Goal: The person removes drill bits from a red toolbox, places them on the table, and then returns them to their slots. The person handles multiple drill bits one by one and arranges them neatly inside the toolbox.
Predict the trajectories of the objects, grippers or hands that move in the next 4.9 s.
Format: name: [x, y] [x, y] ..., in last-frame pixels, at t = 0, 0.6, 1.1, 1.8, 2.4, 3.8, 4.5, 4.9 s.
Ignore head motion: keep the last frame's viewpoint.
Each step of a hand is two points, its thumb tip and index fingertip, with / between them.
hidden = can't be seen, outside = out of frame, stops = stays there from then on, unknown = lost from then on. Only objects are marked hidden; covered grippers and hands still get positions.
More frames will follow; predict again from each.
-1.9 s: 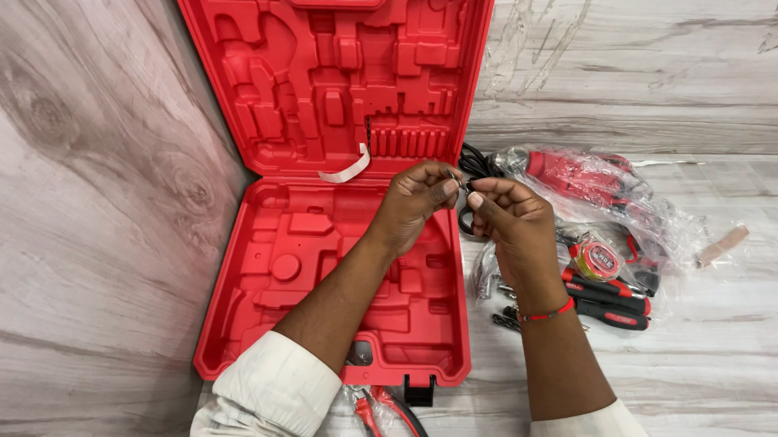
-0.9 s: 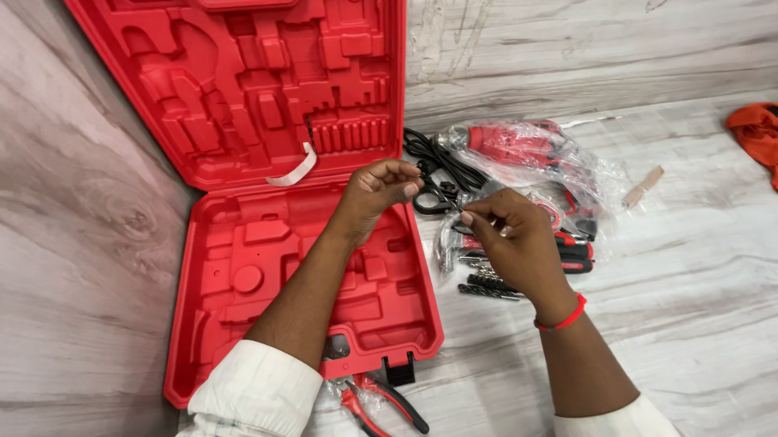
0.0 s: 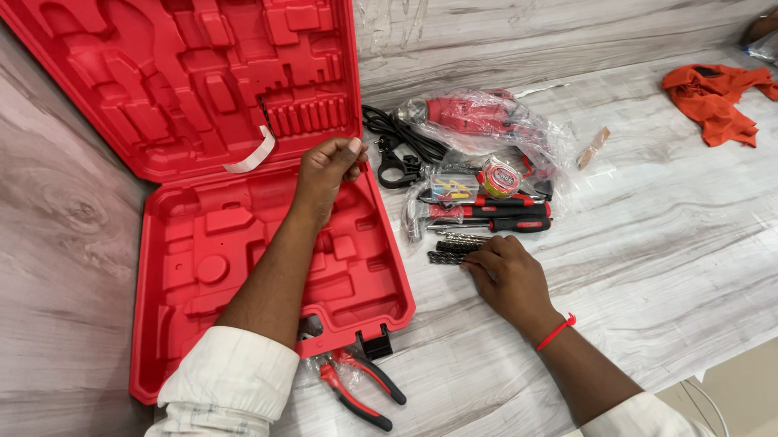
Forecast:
thin black twist drill bit: [266, 117] [266, 117] [266, 117] [254, 107] [254, 108] [399, 167] [383, 154] [373, 144]
left hand: [355, 142]/[365, 150] [340, 136]/[350, 141] [230, 124]/[218, 107] [223, 117]/[212, 92] [227, 116]/[199, 80] [388, 154]/[390, 152] [383, 158]/[389, 153] [373, 147]/[381, 150]
right hand: [466, 266]/[468, 261] [486, 161]/[488, 153] [292, 79]/[289, 78] [242, 98]/[249, 93] [245, 97]/[248, 96] [409, 136]/[401, 132] [404, 145]/[399, 129] [387, 159]/[382, 151]

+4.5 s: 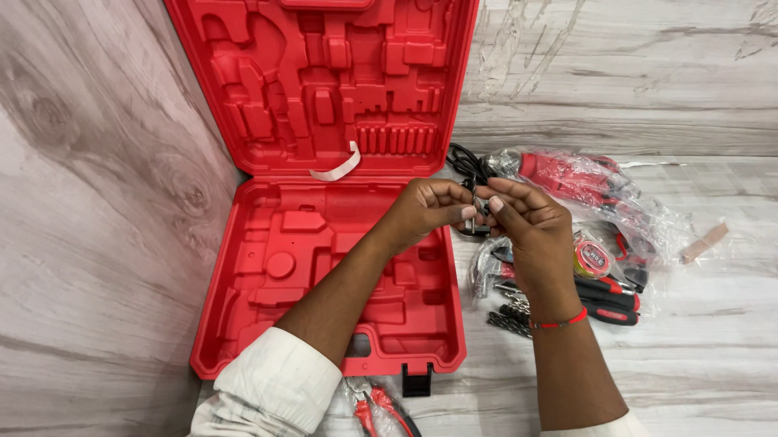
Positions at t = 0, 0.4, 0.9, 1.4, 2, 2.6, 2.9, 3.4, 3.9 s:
thin black twist drill bit: [474, 206] [468, 195] [536, 297] [517, 335] stops
left hand: [470, 208]/[476, 205] [463, 196]/[469, 199] [456, 193]/[463, 190] [450, 192]/[455, 191] [446, 190]/[452, 189] [439, 185]/[445, 183] [433, 180]/[438, 175] [424, 174]/[425, 164] [389, 150]/[392, 147]
right hand: [496, 202]/[493, 184] [475, 211]/[470, 201] [541, 305]/[542, 297] [537, 351]/[538, 343] [546, 338]/[552, 331] [713, 220]/[713, 219] [657, 187]/[643, 187] [487, 176]/[482, 163] [404, 189]/[400, 171]

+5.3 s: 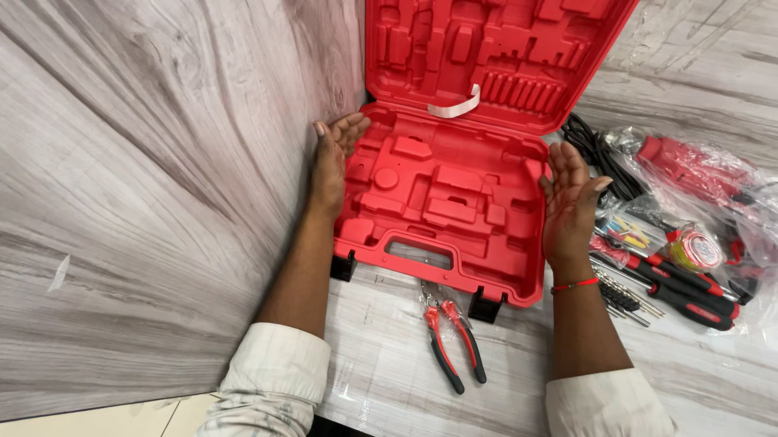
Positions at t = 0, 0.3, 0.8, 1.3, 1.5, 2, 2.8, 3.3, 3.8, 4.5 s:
thin black twist drill bit: [591, 298] [591, 298] [591, 298] [591, 298] [591, 298] [591, 298] [591, 298] [594, 297] [589, 301] [599, 209]
left hand: [317, 124]/[362, 112] [332, 130]/[354, 109] [417, 150]/[399, 117] [554, 125]/[541, 99] [547, 134]/[532, 112] [467, 109]/[463, 113] [564, 167]/[551, 166] [544, 159]/[531, 155] [522, 152]/[510, 148] [538, 148]/[527, 141]
right hand: [607, 179]/[565, 143] [596, 181]/[562, 146] [578, 173]/[563, 146] outside outside outside [615, 278]/[616, 274] [611, 305]/[614, 301] [608, 311]/[611, 310] [606, 217]/[607, 214]

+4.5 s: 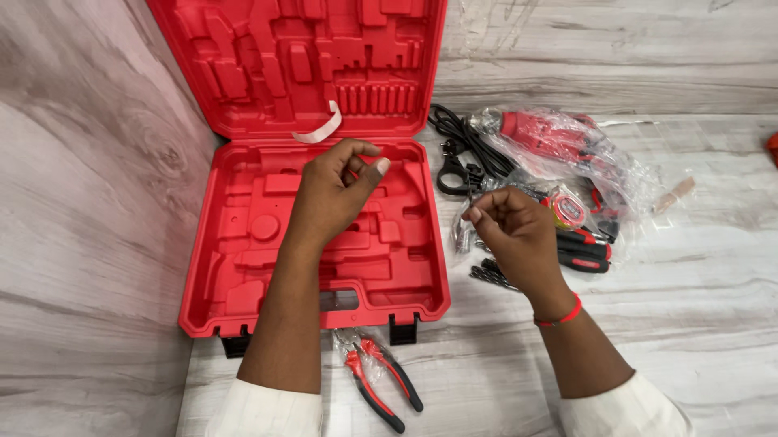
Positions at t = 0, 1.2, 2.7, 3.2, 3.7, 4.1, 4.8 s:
thin black twist drill bit: [470, 202] [330, 81] [328, 82] [329, 85] [331, 81] [330, 78] [329, 75]
left hand: [387, 162]/[378, 154] [314, 75]/[307, 71] [323, 69]/[308, 77] stops
right hand: [475, 212]/[475, 209] [331, 98]/[337, 99] [336, 106]/[339, 97] [333, 109]/[337, 107] [336, 106]/[339, 106] [336, 103]/[341, 106] [340, 105]/[354, 62]

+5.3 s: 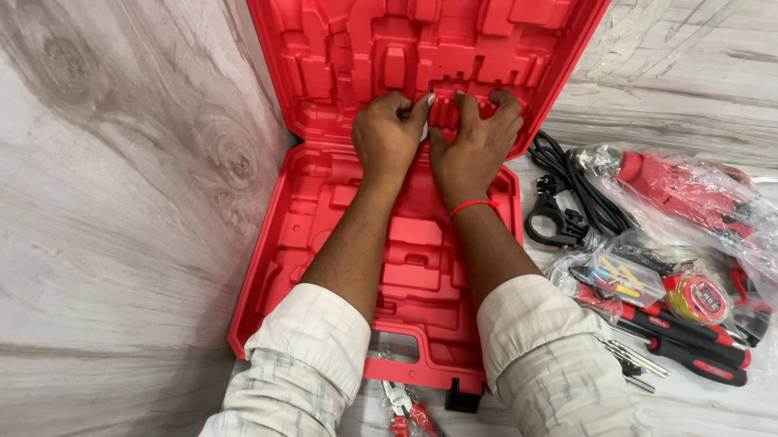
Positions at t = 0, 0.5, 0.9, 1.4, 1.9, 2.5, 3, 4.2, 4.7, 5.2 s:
left hand: [432, 96]/[413, 119] [430, 95]/[413, 121] [432, 92]/[415, 123] [431, 92]/[414, 119] [425, 95]/[414, 117] [423, 97]/[413, 116] [415, 95]/[404, 113] [576, 240]/[563, 241] [499, 194]/[486, 202] [469, 182]/[459, 193]
right hand: [435, 133]/[458, 102] [435, 132]/[458, 104] [435, 129]/[457, 110] [435, 129]/[459, 100] [432, 134]/[463, 91] [429, 134]/[461, 92] [443, 138]/[463, 96] [629, 354]/[632, 347] [599, 385]/[601, 384] [594, 390]/[593, 390]

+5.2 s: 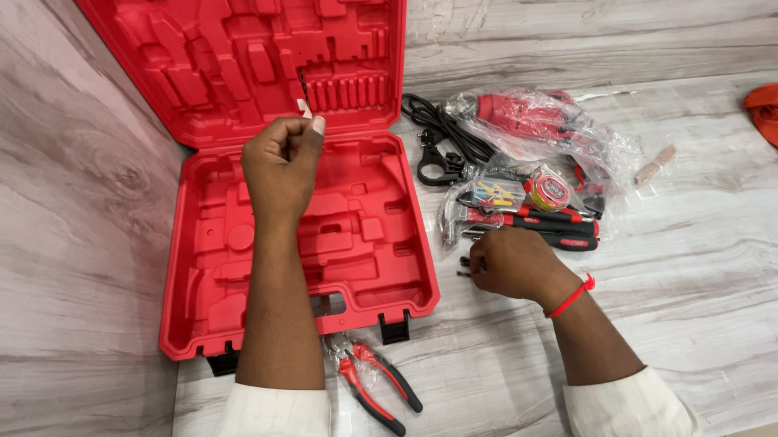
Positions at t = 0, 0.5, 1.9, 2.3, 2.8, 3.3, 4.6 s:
dark twist drill bit: [475, 276] [389, 180] [302, 83] [305, 81] [306, 76] stops
left hand: [318, 119]/[318, 134] [326, 115]/[325, 123] [295, 66]/[273, 72] [297, 63]/[274, 75] [301, 69]/[275, 74] [298, 69]/[276, 77] [293, 100]/[291, 88]
right hand: [482, 274]/[483, 275] [391, 173]/[388, 170] [304, 90]/[312, 93] [316, 100]/[313, 96] [311, 96]/[314, 96] [312, 107]/[315, 102] [311, 103]/[318, 105]

